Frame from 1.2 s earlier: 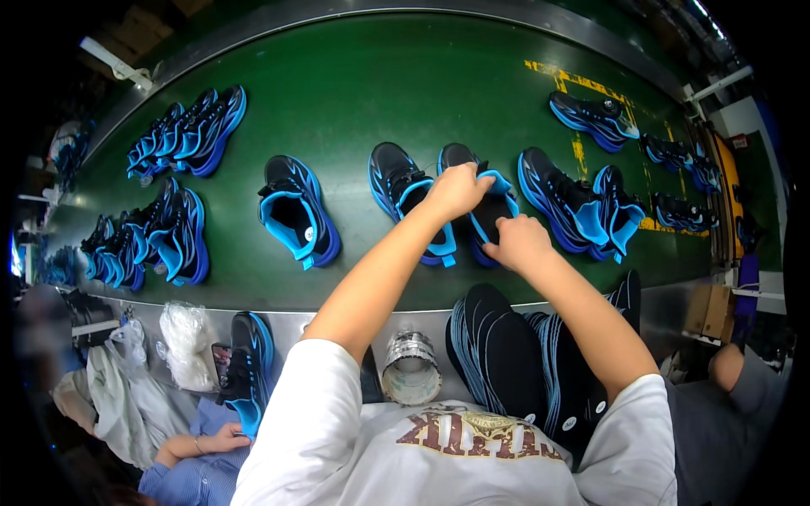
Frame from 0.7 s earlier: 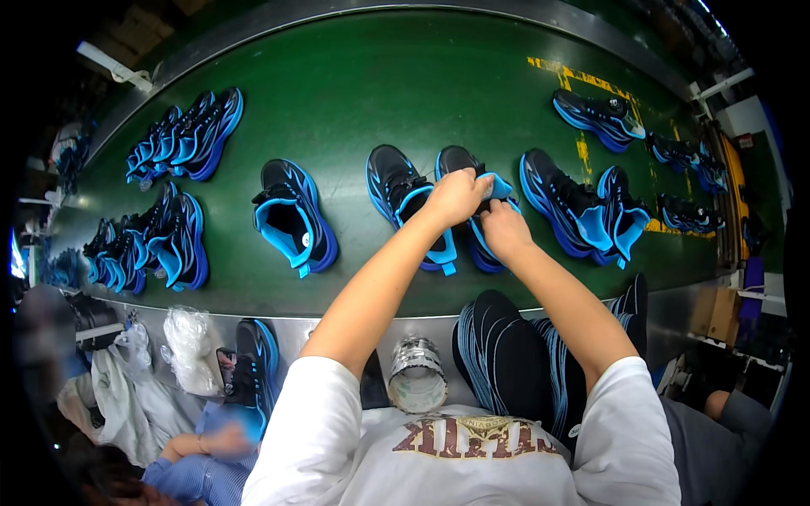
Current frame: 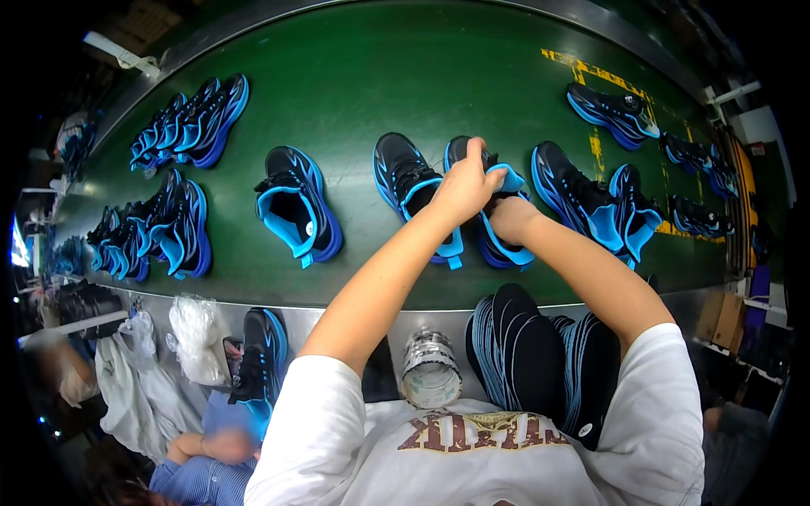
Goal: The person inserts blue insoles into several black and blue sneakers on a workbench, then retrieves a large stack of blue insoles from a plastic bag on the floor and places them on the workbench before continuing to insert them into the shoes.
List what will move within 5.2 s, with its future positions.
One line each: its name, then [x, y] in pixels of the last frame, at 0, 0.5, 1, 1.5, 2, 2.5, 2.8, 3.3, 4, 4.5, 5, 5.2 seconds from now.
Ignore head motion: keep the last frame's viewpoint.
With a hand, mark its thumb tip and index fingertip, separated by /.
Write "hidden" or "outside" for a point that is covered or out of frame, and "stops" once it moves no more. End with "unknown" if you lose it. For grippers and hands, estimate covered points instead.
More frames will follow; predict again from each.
black and blue sneaker: [576, 197] [576, 197] [576, 197] [576, 197] [576, 197] [572, 197] [560, 196] [566, 207] stops
black insole with blue edge: hidden hidden hidden [554, 356] [543, 358] [664, 268] [627, 230] [579, 212] [572, 216] [569, 220] [580, 223] [582, 228]
left hand: [502, 170]/[482, 161] [485, 192]/[485, 170] [489, 217]/[491, 206] [489, 165]/[480, 168] [492, 177]/[482, 189] [604, 211]/[591, 184] [578, 164]/[564, 168] [584, 169]/[571, 182] [581, 180]/[562, 190] [580, 187]/[564, 199] [582, 199]/[578, 179] [578, 209]/[577, 191]
right hand: [498, 228]/[496, 225] [495, 255]/[509, 254] [518, 281]/[524, 277] [543, 399]/[555, 359] [539, 426]/[563, 413] [666, 317]/[672, 308] [643, 257]/[643, 255] [580, 227]/[584, 224] [571, 231]/[570, 232] [572, 243]/[568, 234] [585, 258]/[589, 255] [578, 263]/[588, 261]

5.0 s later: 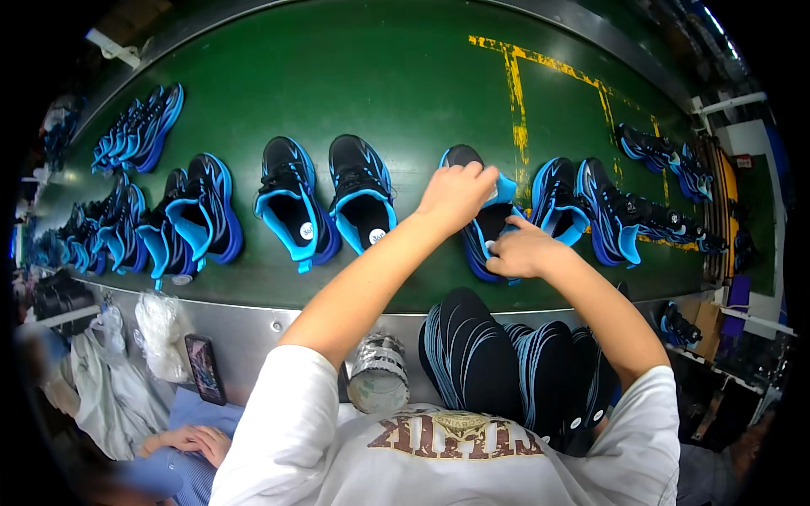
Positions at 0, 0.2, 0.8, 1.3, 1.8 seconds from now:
left hand: [493, 197]/[487, 175] [491, 209]/[489, 188] [475, 207]/[476, 184] [479, 199]/[472, 177] [492, 197]/[477, 195]
right hand: [496, 264]/[507, 261] [485, 270]/[506, 266] [524, 285]/[512, 268] [511, 281]/[507, 255] [558, 410]/[591, 378]

